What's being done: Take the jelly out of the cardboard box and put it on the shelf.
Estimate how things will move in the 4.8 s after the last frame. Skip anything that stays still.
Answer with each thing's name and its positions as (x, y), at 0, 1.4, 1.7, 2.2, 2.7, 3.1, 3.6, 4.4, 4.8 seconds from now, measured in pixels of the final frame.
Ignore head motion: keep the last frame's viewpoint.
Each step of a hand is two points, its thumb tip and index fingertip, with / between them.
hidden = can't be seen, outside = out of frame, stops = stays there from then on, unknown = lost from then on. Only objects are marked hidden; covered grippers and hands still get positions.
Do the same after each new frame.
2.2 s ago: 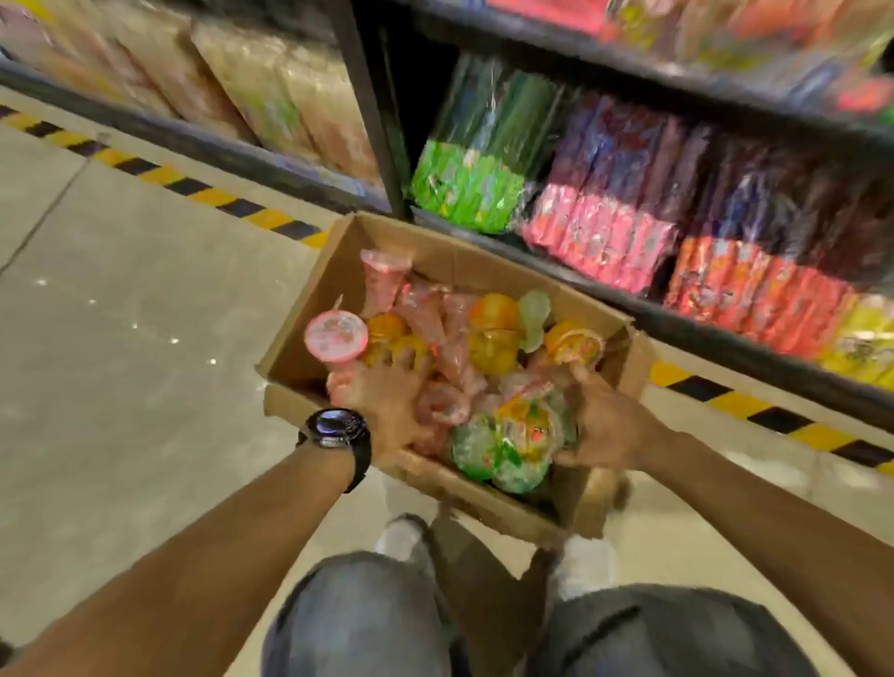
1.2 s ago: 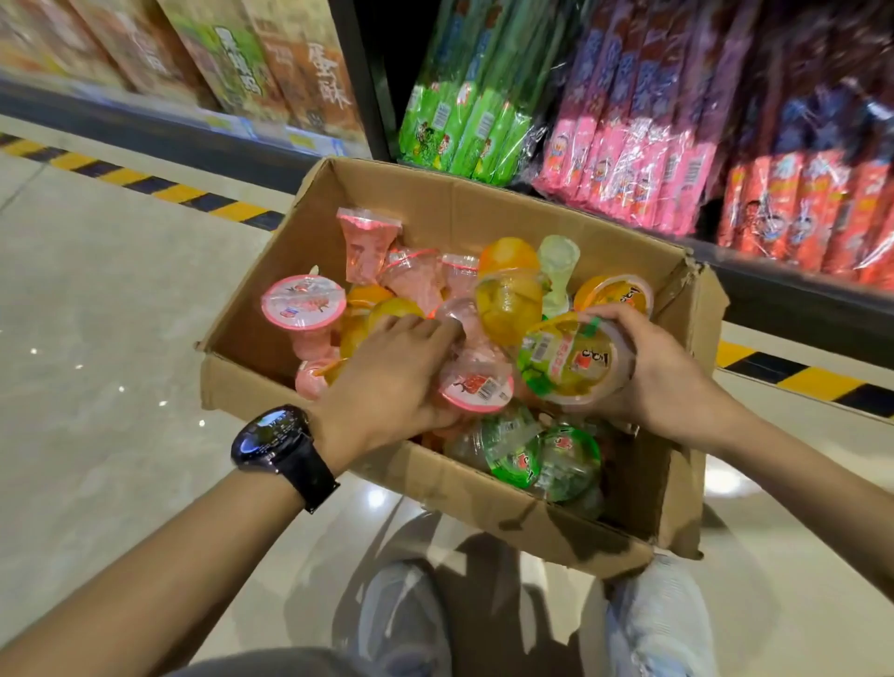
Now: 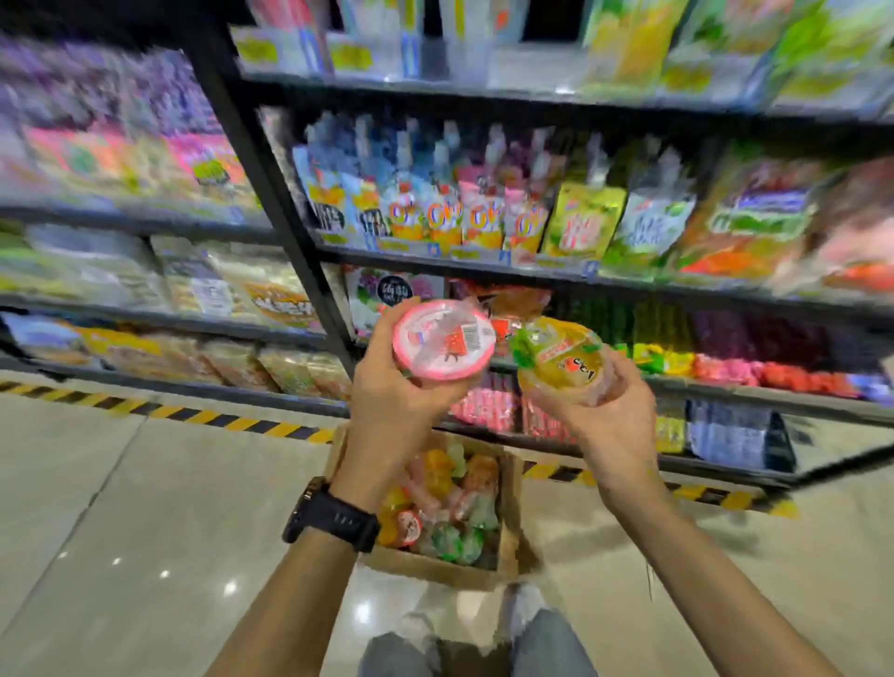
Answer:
pink jelly cup with pink-rimmed lid: (443, 343) hidden hidden outside outside outside outside outside outside
yellow jelly cup with green-yellow lid: (562, 359) outside outside outside outside outside outside outside outside
right hand: (525, 390)/(570, 347) outside outside outside outside outside outside outside outside

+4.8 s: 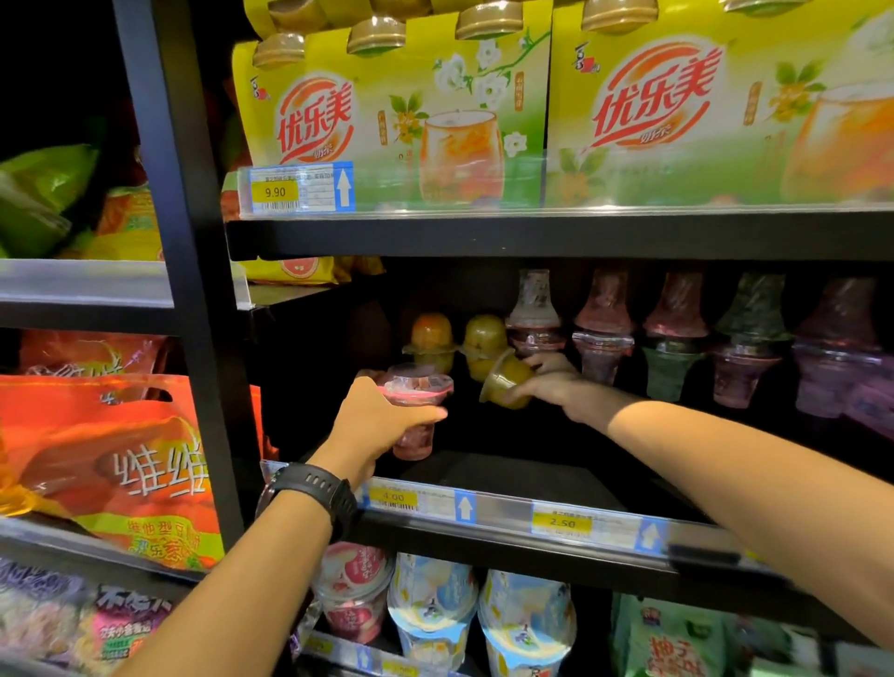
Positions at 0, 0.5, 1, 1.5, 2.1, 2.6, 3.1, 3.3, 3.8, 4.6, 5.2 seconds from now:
pink jelly cup with pink-rimmed lid: (415, 405) (415, 405) (416, 406) (417, 408) (607, 434) (810, 415) (863, 405) (877, 391) (886, 389) outside outside
yellow jelly cup with green-yellow lid: (507, 381) (491, 377) stops
left hand: (445, 414)/(402, 391) (447, 414)/(402, 391) (450, 412)/(404, 394) (447, 413)/(407, 392) (643, 447)/(591, 428) (867, 428)/(802, 401) (852, 407)/(803, 400) (838, 410)/(809, 392) (840, 401)/(822, 399) (808, 430)/(753, 408) (705, 500)/(629, 391)
right hand: (501, 402)/(508, 377) (481, 408)/(494, 375) (461, 404)/(487, 385) (465, 409)/(501, 381) (757, 415)/(796, 418) outside outside outside outside outside (854, 501)/(870, 367)

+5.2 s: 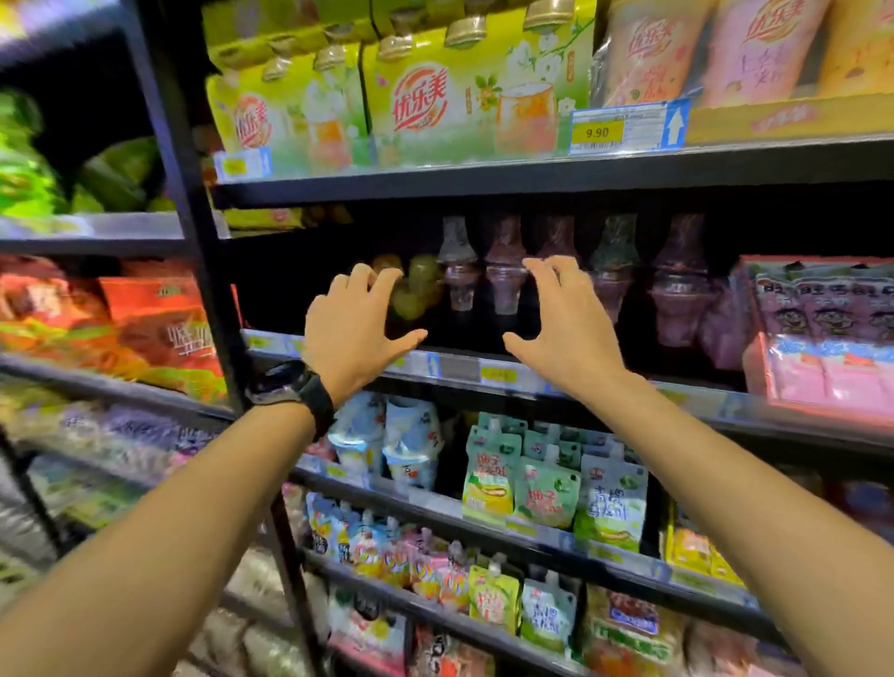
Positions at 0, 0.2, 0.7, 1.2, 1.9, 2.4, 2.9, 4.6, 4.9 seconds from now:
yellow jelly cup with green-yellow lid: hidden hidden hidden outside outside outside outside (358, 300) (370, 301)
orange jelly cup: hidden hidden outside outside outside outside outside (421, 287) (419, 291)
left hand: (424, 331)/(393, 275) (317, 410)/(292, 353) (214, 671)/(217, 607) outside outside outside outside (373, 307)/(363, 299) (381, 307)/(375, 305)
right hand: (504, 333)/(530, 260) (408, 408)/(417, 338) outside/(325, 613) outside outside outside outside (410, 290)/(417, 278) (408, 296)/(419, 283)

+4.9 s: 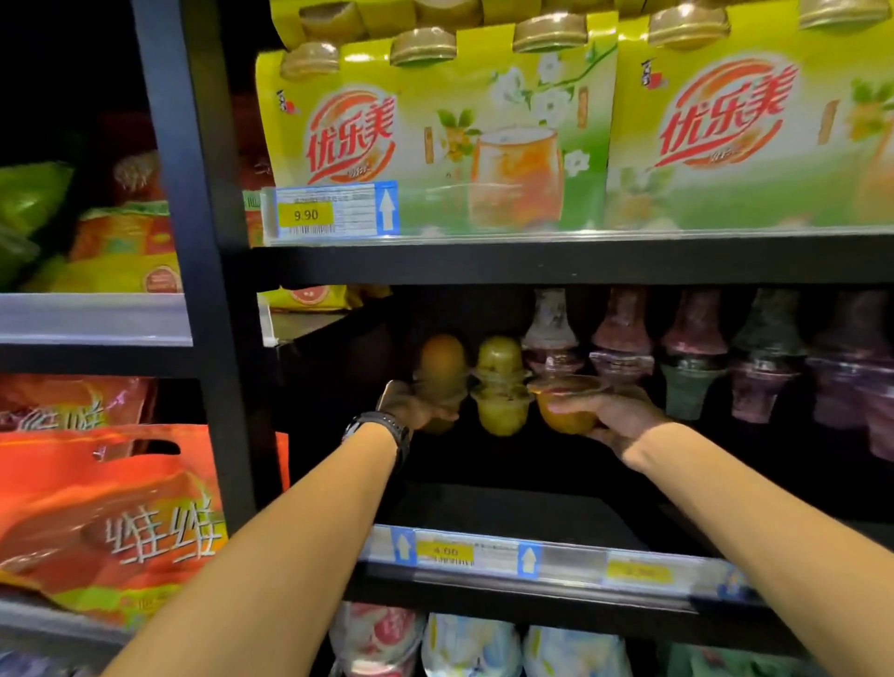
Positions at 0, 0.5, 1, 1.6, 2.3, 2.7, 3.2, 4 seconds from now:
orange jelly cup: (567, 403) (550, 383) (518, 365) (501, 363) (507, 376) (507, 376) hidden hidden
left hand: (468, 418)/(433, 407) (463, 414)/(428, 398) (459, 410)/(393, 379) (460, 423)/(419, 374) (513, 444)/(462, 383) outside/(502, 547) outside outside
right hand: (544, 411)/(555, 388) (523, 387)/(546, 372) (491, 377)/(522, 339) (477, 386)/(513, 352) (575, 465)/(631, 438) (662, 675)/(694, 515) outside outside

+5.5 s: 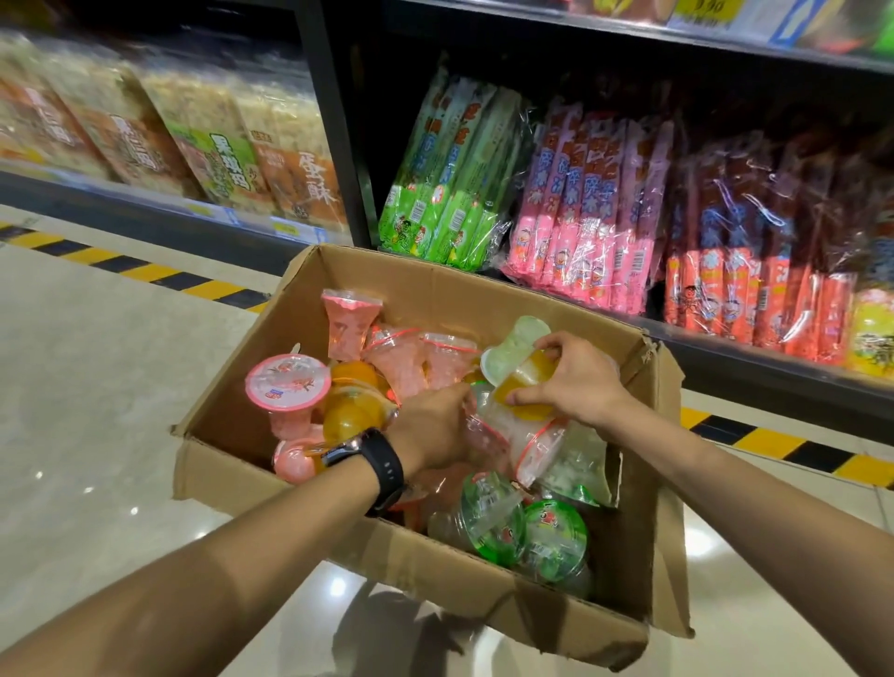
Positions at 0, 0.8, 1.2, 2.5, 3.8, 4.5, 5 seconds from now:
pink jelly cup with red lid: (482, 430) (534, 5) hidden hidden hidden hidden hidden
yellow jelly cup with green-yellow lid: (528, 387) outside hidden hidden hidden hidden hidden
left hand: (496, 457)/(472, 407) (605, 127)/outside unknown
right hand: (501, 396)/(532, 343) (677, 149)/(697, 104) unknown

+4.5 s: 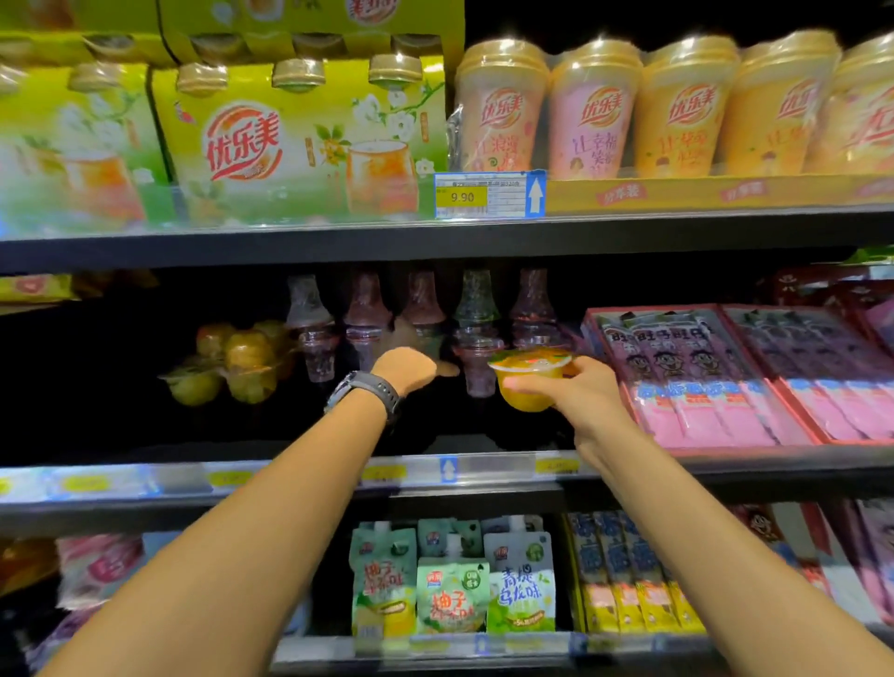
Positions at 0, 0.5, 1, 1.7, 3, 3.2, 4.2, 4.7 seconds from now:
yellow jelly cup with green-yellow lid: (529, 377) (415, 367) (208, 374) (99, 355) (118, 344) (118, 344) hidden hidden
left hand: (464, 365)/(425, 367) (431, 402)/(403, 370) (266, 385)/(240, 367) (158, 365)/(127, 354) (159, 397)/(143, 355) (154, 401)/(140, 358) outside outside
right hand: (506, 384)/(528, 366) (394, 389)/(405, 373) (287, 384)/(330, 353) (236, 374)/(271, 345) (292, 413)/(326, 411) (262, 414)/(309, 364) outside outside

